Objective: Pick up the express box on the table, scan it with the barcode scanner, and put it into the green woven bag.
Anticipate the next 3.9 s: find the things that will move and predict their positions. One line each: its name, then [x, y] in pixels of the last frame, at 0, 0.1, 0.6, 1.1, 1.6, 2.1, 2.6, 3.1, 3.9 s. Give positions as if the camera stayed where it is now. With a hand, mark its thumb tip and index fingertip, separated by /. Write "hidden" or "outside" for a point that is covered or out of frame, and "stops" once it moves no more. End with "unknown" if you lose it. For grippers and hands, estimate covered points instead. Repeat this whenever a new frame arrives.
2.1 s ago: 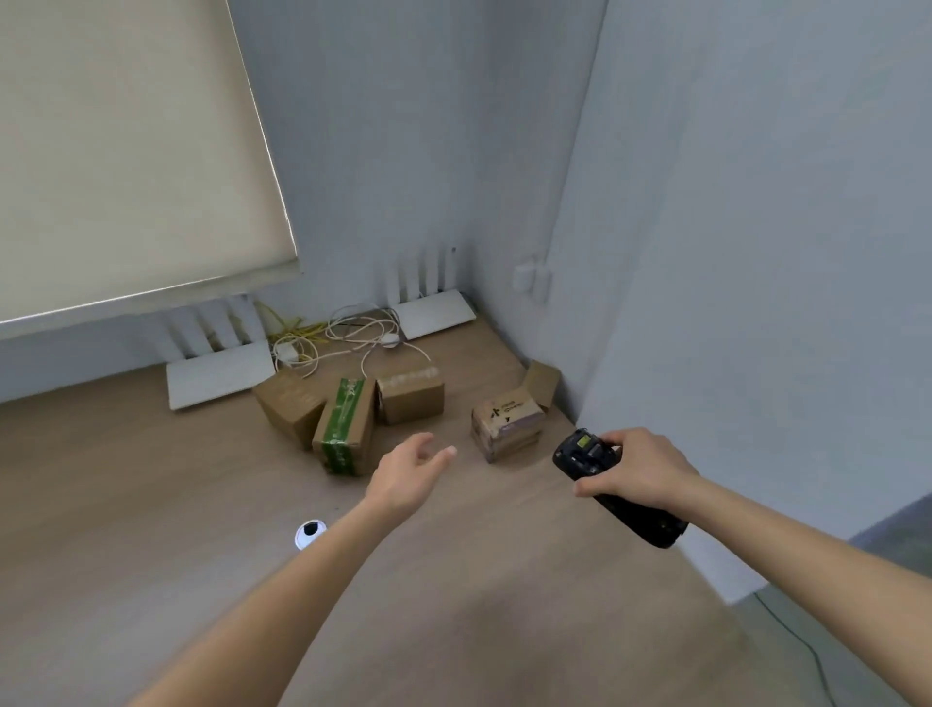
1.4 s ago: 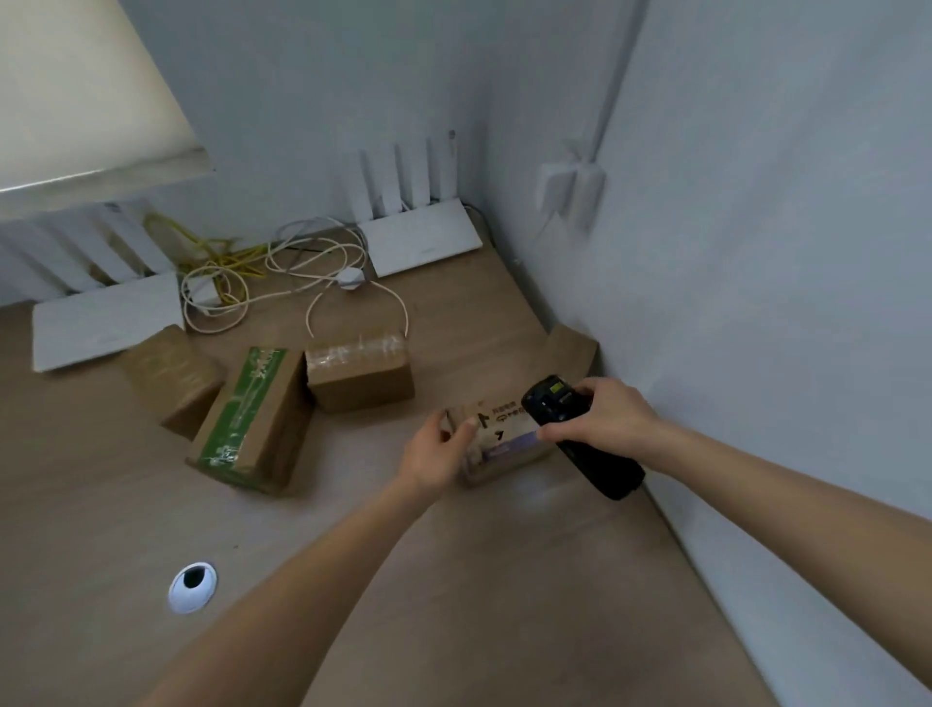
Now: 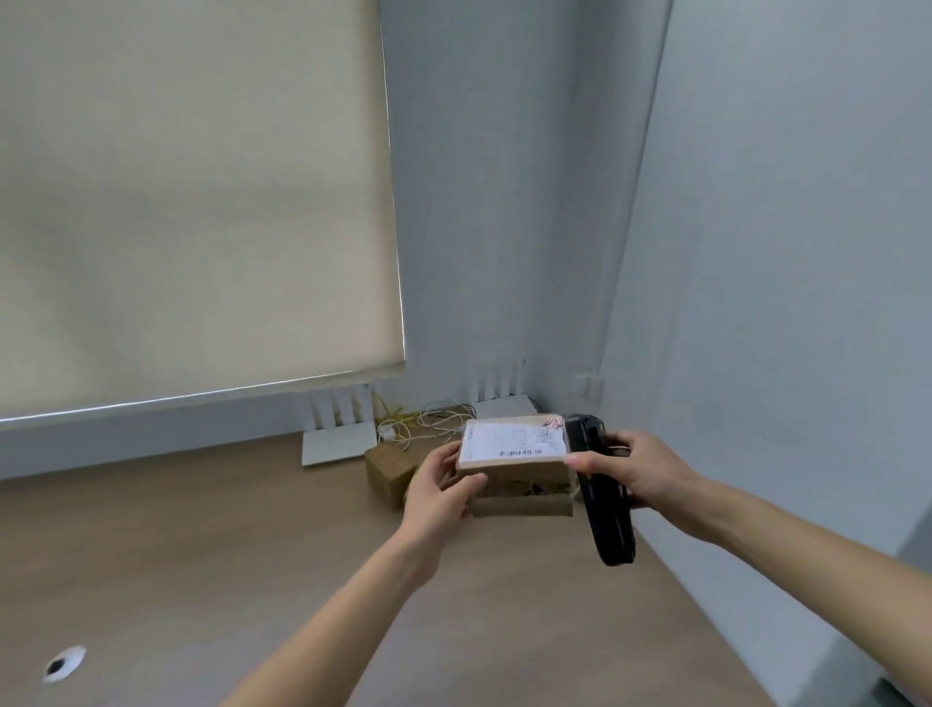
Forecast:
black handheld barcode scanner: [600, 488] [611, 486] [666, 494] [660, 540] [409, 642] outside hidden hidden hidden
cardboard box with black printed logo: [515, 465] [520, 456] [541, 443] [495, 522] [44, 664] outside hidden hidden hidden
left hand: [483, 476]/[466, 444] [478, 448]/[465, 434] [488, 450]/[473, 428] [451, 557]/[389, 457] outside outside unknown
right hand: [567, 467]/[571, 446] [570, 463]/[578, 440] [623, 478]/[616, 432] [599, 539]/[584, 456] outside/[348, 600] outside unknown

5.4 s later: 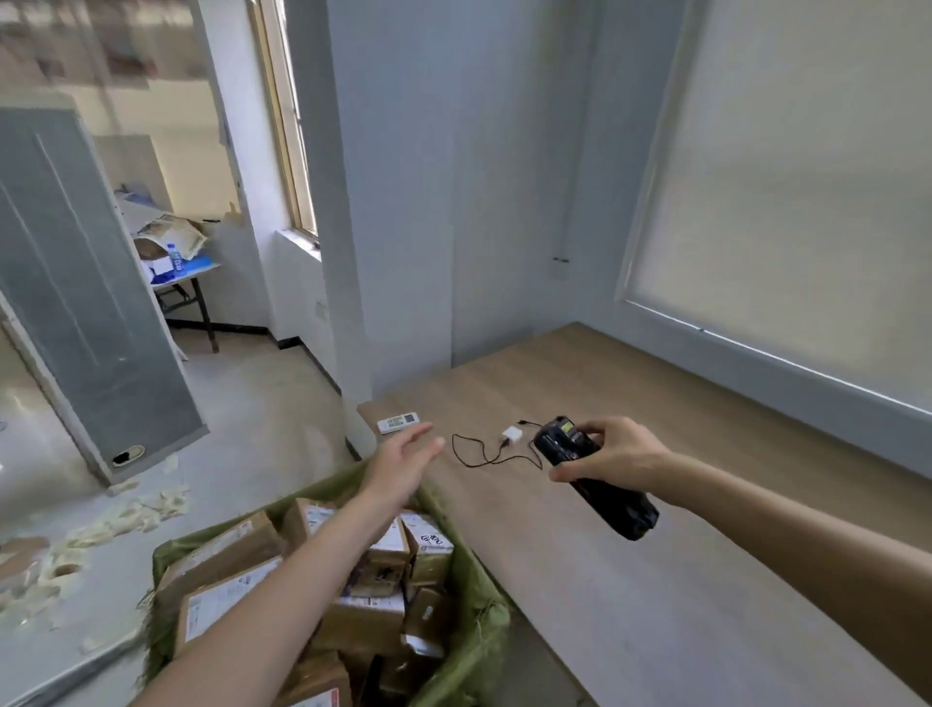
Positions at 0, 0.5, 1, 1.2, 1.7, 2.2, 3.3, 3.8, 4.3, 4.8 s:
black handheld barcode scanner: [596, 478] outside hidden hidden hidden outside outside hidden hidden hidden
left hand: [444, 441]/[437, 427] outside unknown
right hand: [548, 475]/[564, 449] outside unknown

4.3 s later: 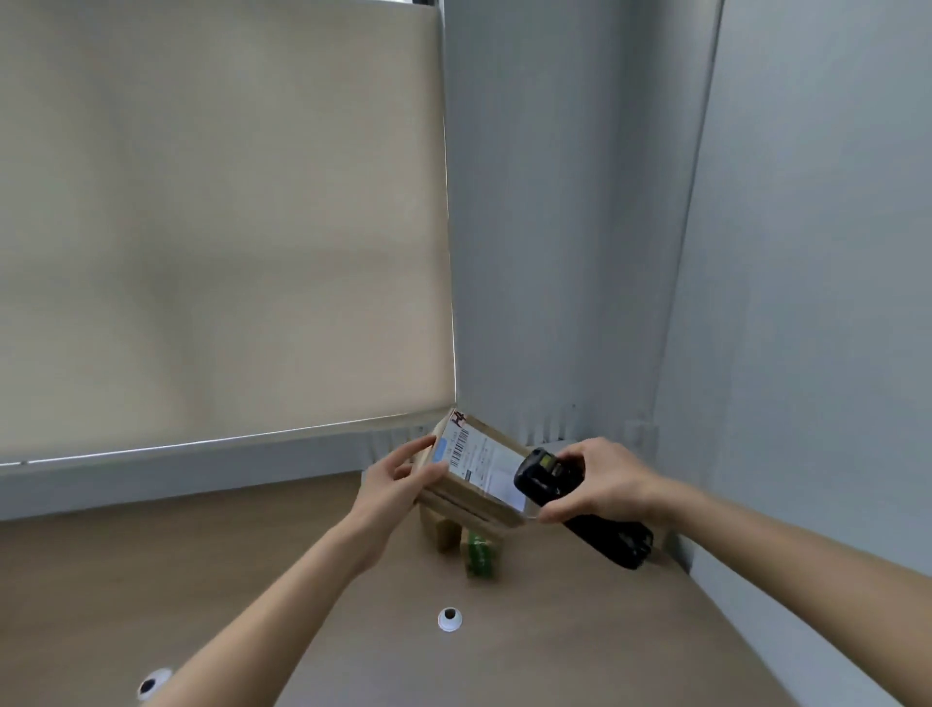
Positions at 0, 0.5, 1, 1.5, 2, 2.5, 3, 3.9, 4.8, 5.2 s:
black handheld barcode scanner: [584, 509] [582, 509] [525, 519] outside hidden hidden hidden outside [615, 542] [616, 551]
cardboard box with clear tape and blue-marked label: [476, 472] [433, 487] [363, 512] outside hidden hidden hidden hidden hidden hidden
left hand: [453, 464]/[442, 438] [408, 476]/[399, 443] [330, 503]/[312, 464] outside unknown
right hand: [540, 522]/[547, 490] [536, 538]/[530, 480] [468, 540]/[481, 498] outside unknown

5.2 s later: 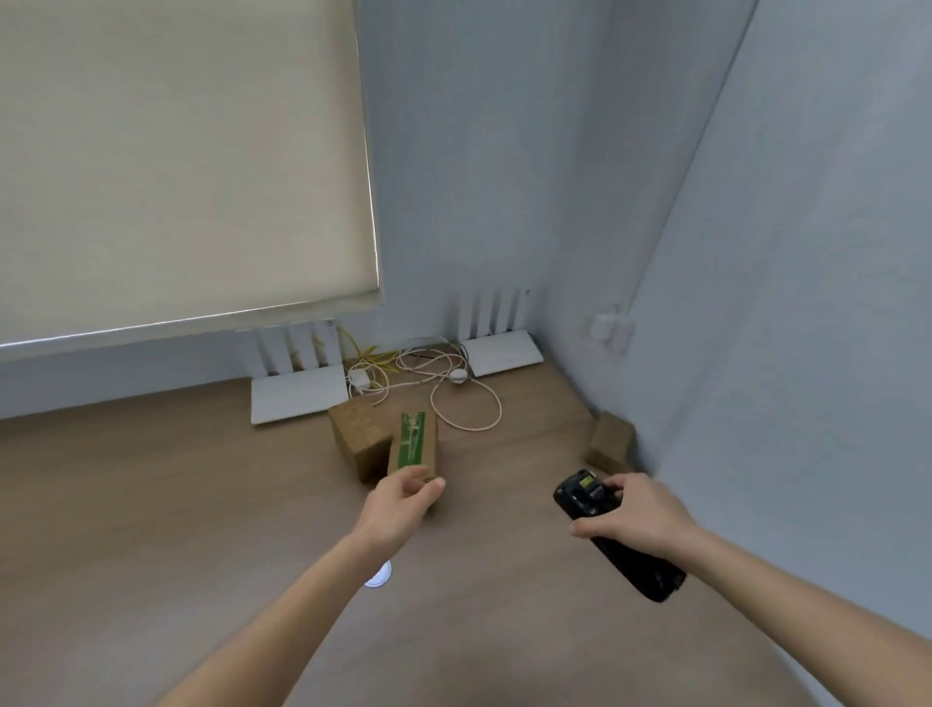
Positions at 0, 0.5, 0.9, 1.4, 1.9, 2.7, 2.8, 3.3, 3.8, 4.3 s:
black handheld barcode scanner: [619, 535] [651, 484] [631, 463] [620, 463] [605, 444] [560, 507] [556, 512] [625, 629] outside hidden
small slim cardboard box with handwritten number: [610, 442] [610, 442] [610, 442] [600, 429] [575, 401] [496, 436] [488, 440] [505, 466] outside hidden
left hand: [441, 478]/[431, 468] [546, 447]/[537, 443] [587, 432]/[578, 427] [586, 445]/[576, 441] [573, 420]/[562, 406] [508, 473]/[473, 428] [505, 480]/[463, 423] [504, 539]/[466, 475] outside/[268, 627] unknown
right hand: [566, 533]/[592, 508] [619, 465]/[639, 463] [608, 446]/[625, 445] [598, 446]/[613, 441] [578, 422]/[589, 415] [524, 479]/[533, 465] [516, 480]/[524, 465] [554, 592]/[553, 520] outside unknown

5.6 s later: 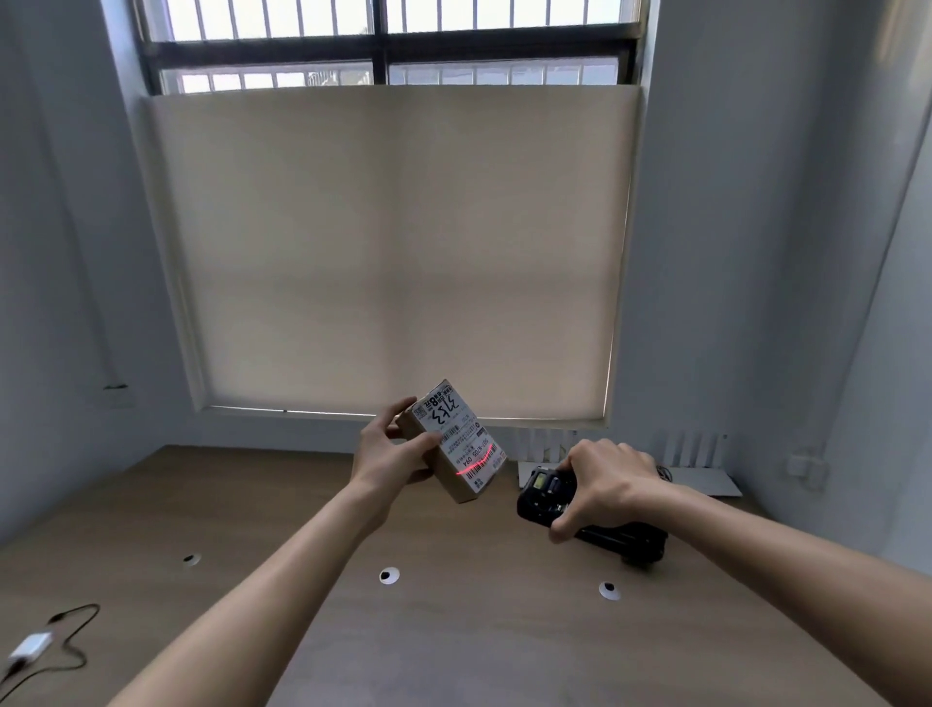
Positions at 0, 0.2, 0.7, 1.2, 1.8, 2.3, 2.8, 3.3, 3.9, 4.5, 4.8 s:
black handheld barcode scanner: [591, 518] [571, 514] [422, 514] outside outside outside outside [189, 585] [730, 483] [753, 496] [714, 518]
small slim cardboard box with handwritten number: [453, 440] [431, 440] [273, 480] outside hidden outside outside hidden hidden hidden hidden
left hand: [440, 434]/[421, 398] [419, 436]/[398, 400] [256, 473]/[216, 458] outside unknown
right hand: [550, 535]/[569, 497] [525, 535]/[543, 492] [373, 538]/[383, 506] outside unknown

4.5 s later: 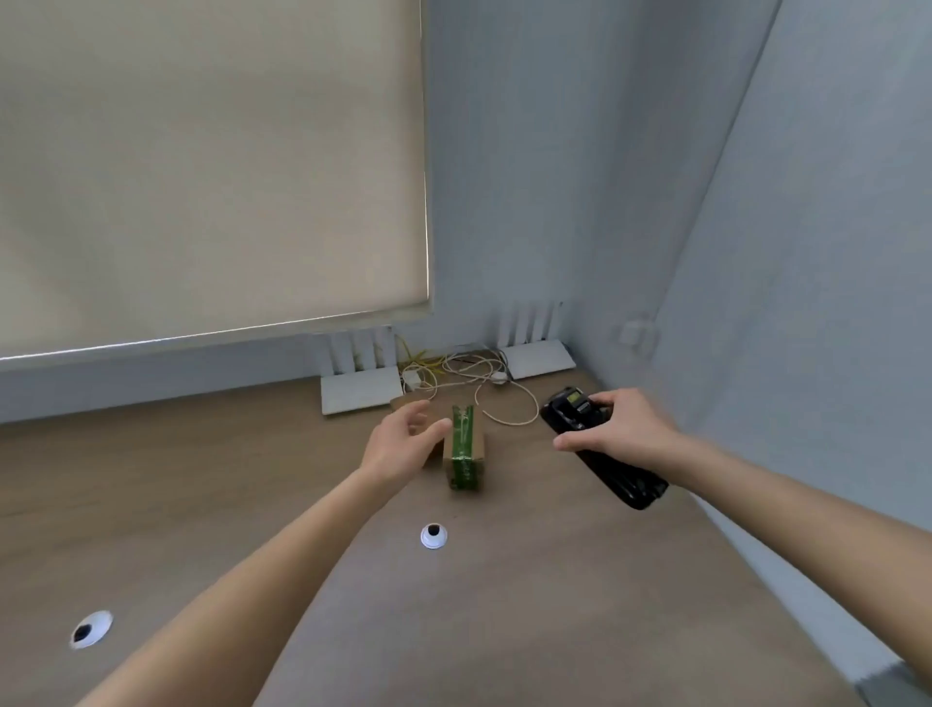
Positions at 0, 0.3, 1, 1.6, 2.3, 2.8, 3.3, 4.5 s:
black handheld barcode scanner: [603, 448] [548, 451] [495, 450] [534, 431] [669, 480] [803, 703] outside hidden
cardboard box with green tape: [465, 446] [465, 446] [469, 442] [491, 411] [561, 421] [511, 559] outside hidden
left hand: [450, 419]/[430, 402] [445, 430]/[434, 422] [454, 440]/[452, 435] [489, 414]/[460, 407] [562, 447]/[526, 387] [519, 624]/[459, 508] outside/[59, 703] unknown
right hand: [548, 447]/[572, 415] [511, 445]/[530, 425] [475, 443]/[483, 433] [504, 418]/[516, 404] [626, 443]/[622, 432] outside/[658, 591] outside unknown

